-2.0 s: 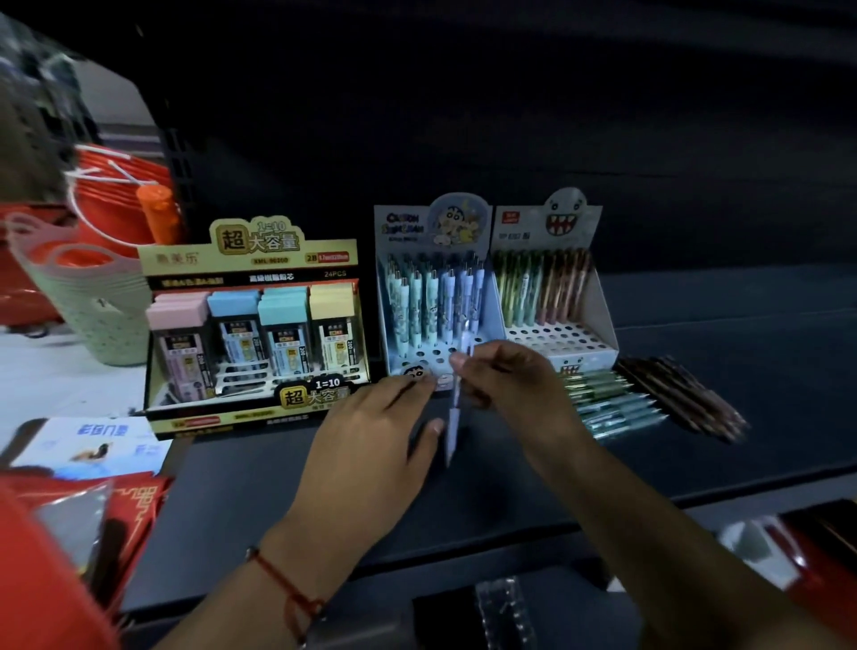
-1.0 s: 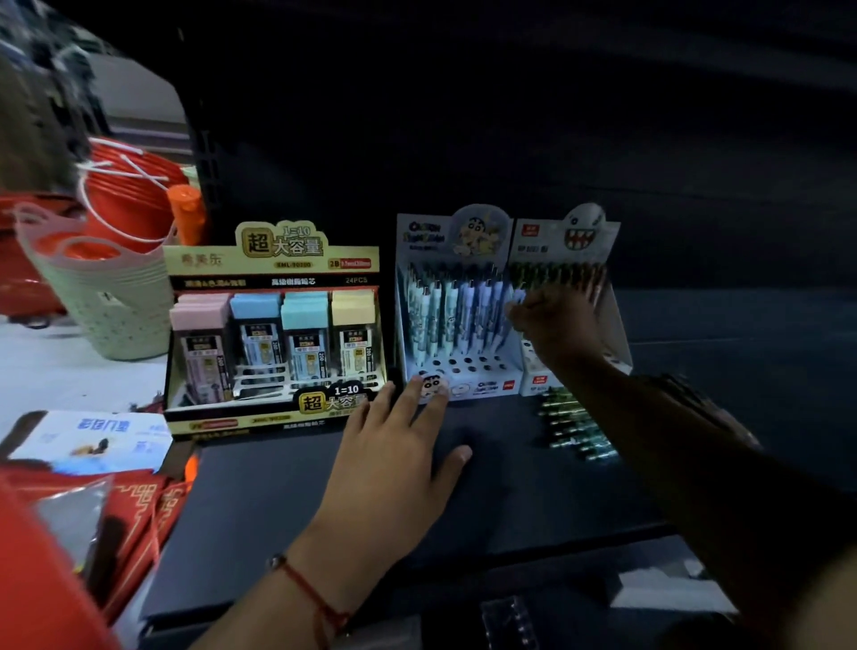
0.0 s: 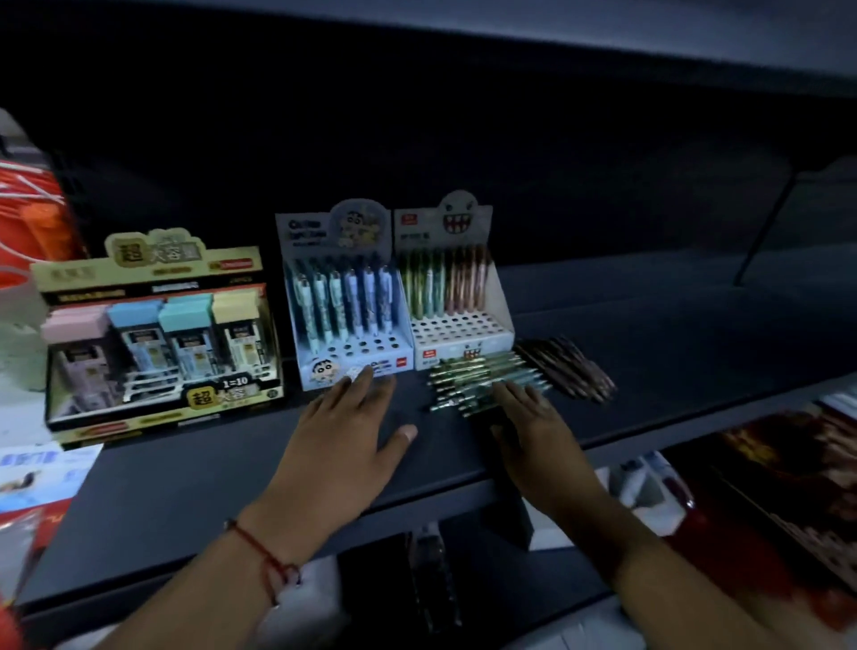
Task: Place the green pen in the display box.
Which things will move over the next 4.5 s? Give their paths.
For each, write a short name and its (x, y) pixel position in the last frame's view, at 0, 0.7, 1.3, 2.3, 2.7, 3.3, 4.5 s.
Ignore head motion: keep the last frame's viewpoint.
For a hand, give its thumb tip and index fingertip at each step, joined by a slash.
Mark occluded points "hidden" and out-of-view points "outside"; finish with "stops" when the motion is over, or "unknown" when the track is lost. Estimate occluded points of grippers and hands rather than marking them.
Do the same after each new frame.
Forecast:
mint green pen: hidden (472, 406) (479, 424) (463, 427) (437, 405) (497, 363) (431, 300)
mint green pen: hidden hidden (475, 426) (447, 412) (422, 377) (386, 344) (370, 342)
mint green pen: hidden hidden (465, 421) (371, 371) (412, 369) (377, 350) (367, 350)
left hand: (412, 420)/(392, 360) (450, 417)/(426, 359) (437, 414)/(416, 355) (368, 326)/(387, 343) (430, 358)/(436, 377) (387, 353)/(388, 351) (374, 348)/(373, 324)
right hand: (494, 427)/(496, 385) (498, 418)/(495, 395) (486, 437)/(483, 410) (422, 375)/(409, 392) (427, 343)/(396, 353) (481, 311)/(477, 324) (426, 285)/(433, 298)

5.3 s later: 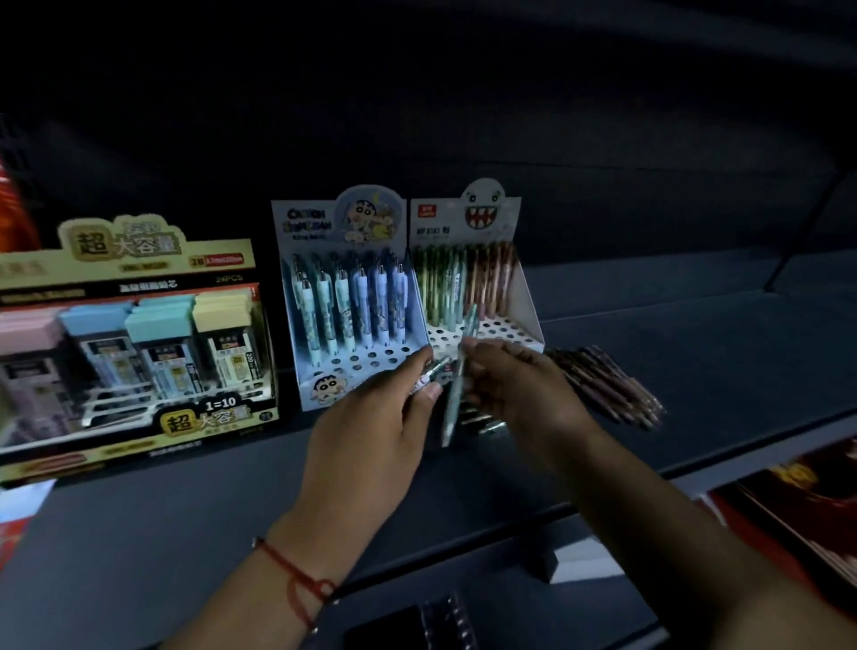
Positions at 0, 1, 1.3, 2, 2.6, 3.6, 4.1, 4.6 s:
mint green pen: (459, 375) (477, 300) (468, 301) (464, 293) stops
mint green pen: (426, 378) hidden hidden (425, 377) (449, 388) (478, 295) (461, 305) (458, 302)
left hand: (440, 380)/(432, 327) (409, 415)/(433, 368) (412, 417)/(436, 368) (415, 401)/(422, 354) (446, 416)/(440, 374) (460, 427)/(430, 353) (461, 427)/(431, 355) (474, 431)/(447, 358)
right hand: (465, 346)/(460, 354) (483, 293)/(484, 299) (472, 286)/(472, 303) (454, 343)/(446, 345) (454, 362)/(454, 381) (470, 284)/(479, 288) (454, 294)/(468, 305) (496, 394)/(483, 351)

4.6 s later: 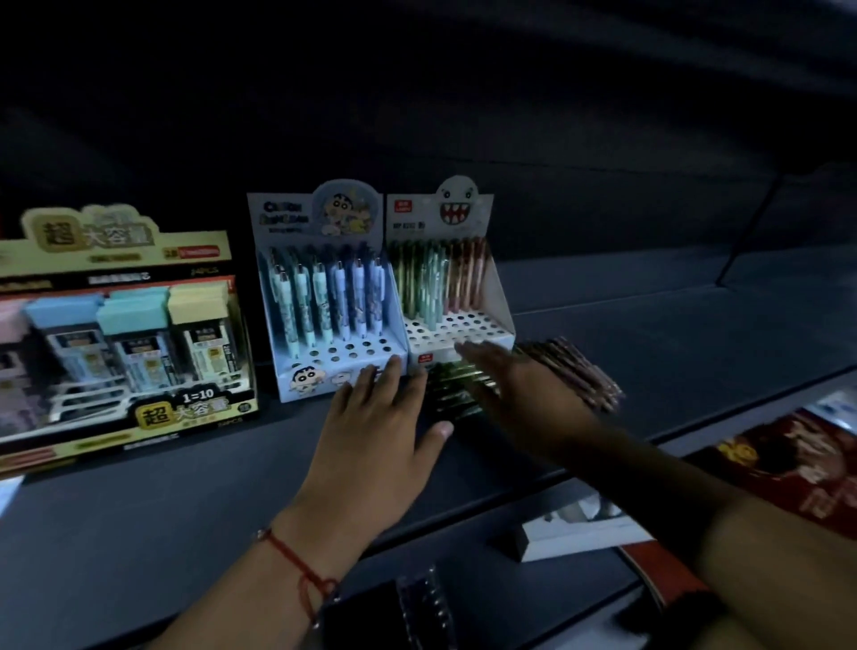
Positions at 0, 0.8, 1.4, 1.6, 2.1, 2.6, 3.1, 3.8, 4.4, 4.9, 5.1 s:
olive green pen: hidden (471, 401) (481, 424) (460, 433) (487, 418) (458, 286) (428, 290) (412, 284) stops
mint green pen: hidden (469, 412) (477, 445) (450, 458) (358, 397) (369, 357) (377, 351) (375, 342) (419, 391) (494, 323) (504, 298)
mint green pen: hidden (465, 421) (454, 428) (429, 446) (341, 390) (359, 357) (367, 353) (364, 346) (393, 378) (390, 371) (397, 377)
left hand: (450, 415)/(424, 347) (462, 428)/(437, 358) (456, 385)/(453, 428) (433, 373)/(440, 406) (367, 353)/(376, 381) (381, 357)/(365, 389) (386, 355)/(378, 387) (380, 352)/(378, 365) (415, 378)/(428, 380) (388, 379)/(392, 345) (403, 381)/(406, 348)
right hand: (470, 381)/(458, 341) (480, 435)/(477, 402) (448, 409)/(440, 421) (431, 411)/(405, 440) (464, 379)/(441, 401) (463, 279)/(467, 295) (419, 291)/(427, 309) (417, 297)/(409, 299) (427, 356)/(423, 369) (517, 305)/(509, 317) (521, 288)/(516, 295)

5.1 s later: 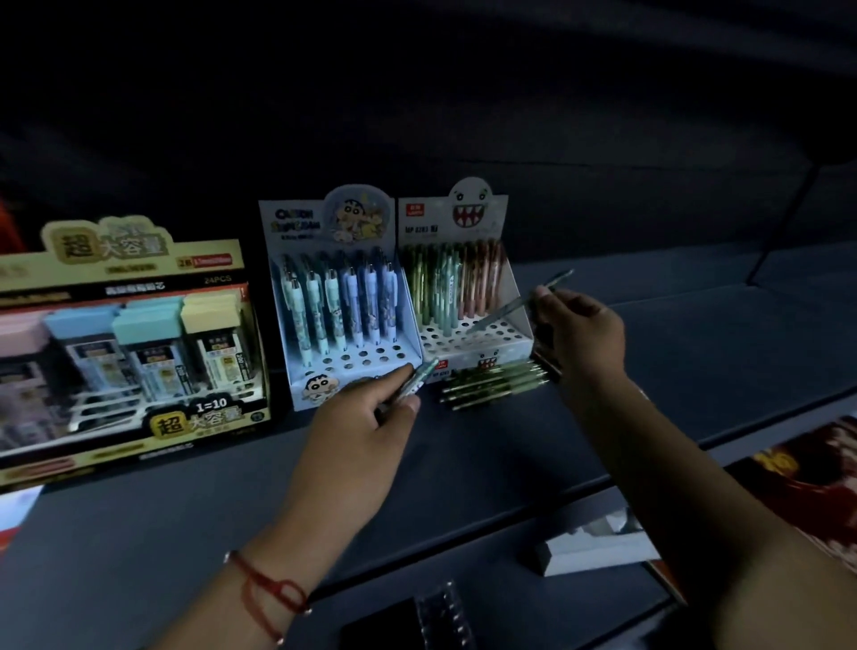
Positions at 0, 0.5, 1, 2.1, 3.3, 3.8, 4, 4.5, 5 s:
mint green pen: (520, 302) (476, 314) (459, 298) stops
mint green pen: (408, 386) (412, 394) (406, 391) (420, 384) (468, 304) (455, 307) stops
left hand: (415, 390)/(418, 355) (422, 396)/(424, 352) (412, 391)/(413, 351) (425, 392)/(431, 357) (441, 437)/(416, 362) (448, 438)/(419, 362) (440, 437)/(411, 363) (421, 473)/(392, 389) (459, 443)/(428, 362)
right hand: (538, 291)/(532, 298) (485, 303)/(479, 311) (468, 282)/(468, 305) (423, 377)/(417, 387) (476, 277)/(482, 290) (453, 289)/(463, 299) (463, 326)/(466, 301) (494, 417)/(483, 371) (490, 422)/(482, 378)

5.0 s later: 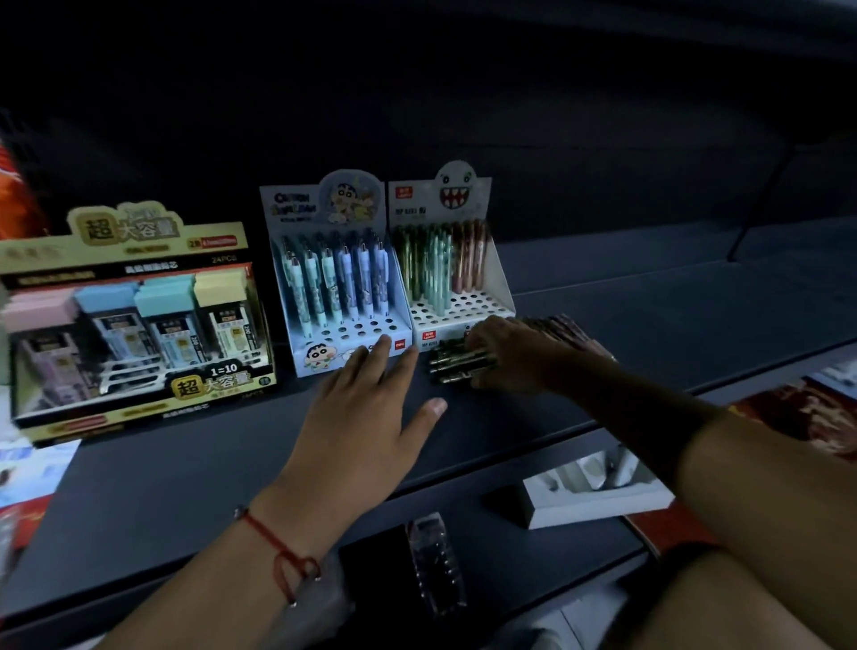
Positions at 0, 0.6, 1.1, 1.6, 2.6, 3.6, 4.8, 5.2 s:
olive green pen: (466, 370) (477, 380) (483, 389) (440, 400) (460, 302) (427, 272) (417, 270) (417, 270)
olive green pen: hidden (478, 376) (484, 386) (438, 400) (386, 336) (377, 330) (365, 329) (386, 335)
olive green pen: hidden (474, 384) (480, 390) (435, 401) (380, 336) (371, 330) (359, 330) (373, 334)
olive green pen: hidden (471, 386) (477, 393) (432, 402) (375, 338) (366, 332) (354, 331) (367, 337)
left hand: (440, 394)/(414, 327) (455, 398)/(427, 331) (451, 394)/(422, 333) (427, 330)/(434, 380) (402, 335)/(385, 364) (391, 330)/(375, 356) (378, 328)/(366, 358) (396, 330)/(400, 350)
right hand: (474, 385)/(468, 347) (471, 392)/(479, 356) (455, 373)/(464, 371) (417, 351)/(407, 384) (470, 270)/(464, 280) (430, 256)/(437, 274) (414, 287)/(410, 288) (393, 335)/(379, 350)

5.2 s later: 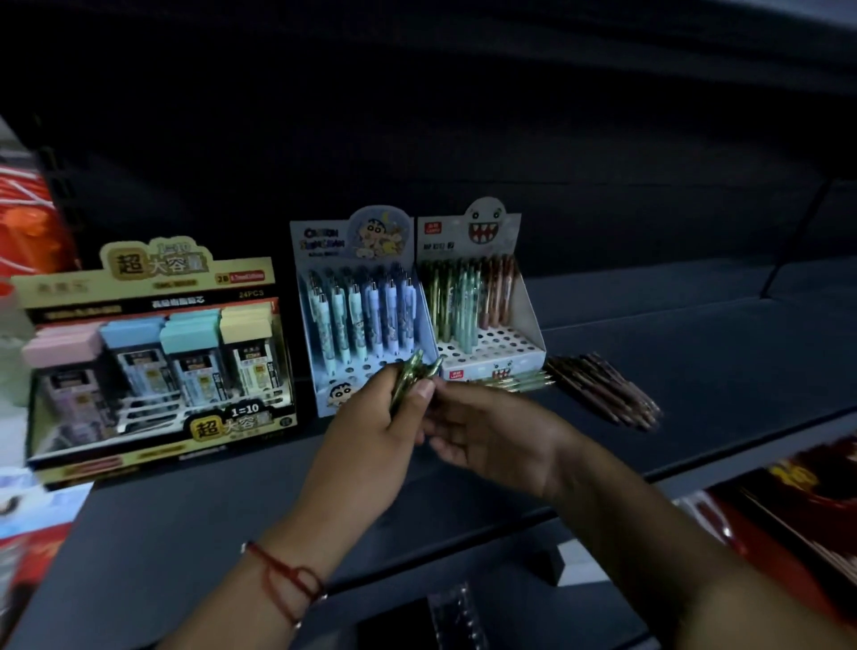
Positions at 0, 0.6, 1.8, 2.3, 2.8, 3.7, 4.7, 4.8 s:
olive green pen: (419, 382) (507, 358) (452, 313) (446, 311) (446, 311) hidden hidden hidden
olive green pen: (406, 381) (392, 424) (380, 438) (402, 399) (426, 394) (476, 321) (466, 298) (465, 298)
olive green pen: (399, 383) (390, 435) (378, 449) (400, 408) (418, 402) (399, 396) (389, 399) (389, 399)
left hand: (430, 377)/(433, 398) (409, 444)/(430, 383) (390, 467)/(418, 408) (413, 396)/(414, 338) (436, 402)/(424, 335) (404, 398)/(411, 378) (397, 393)/(408, 366) (397, 393)/(406, 366)
right hand: (426, 382)/(411, 397) (533, 324)/(528, 316) (462, 293)/(457, 304) (441, 363)/(431, 347) (432, 396)/(425, 402) (501, 301)/(503, 306) (475, 294)/(471, 293) (475, 293)/(469, 292)

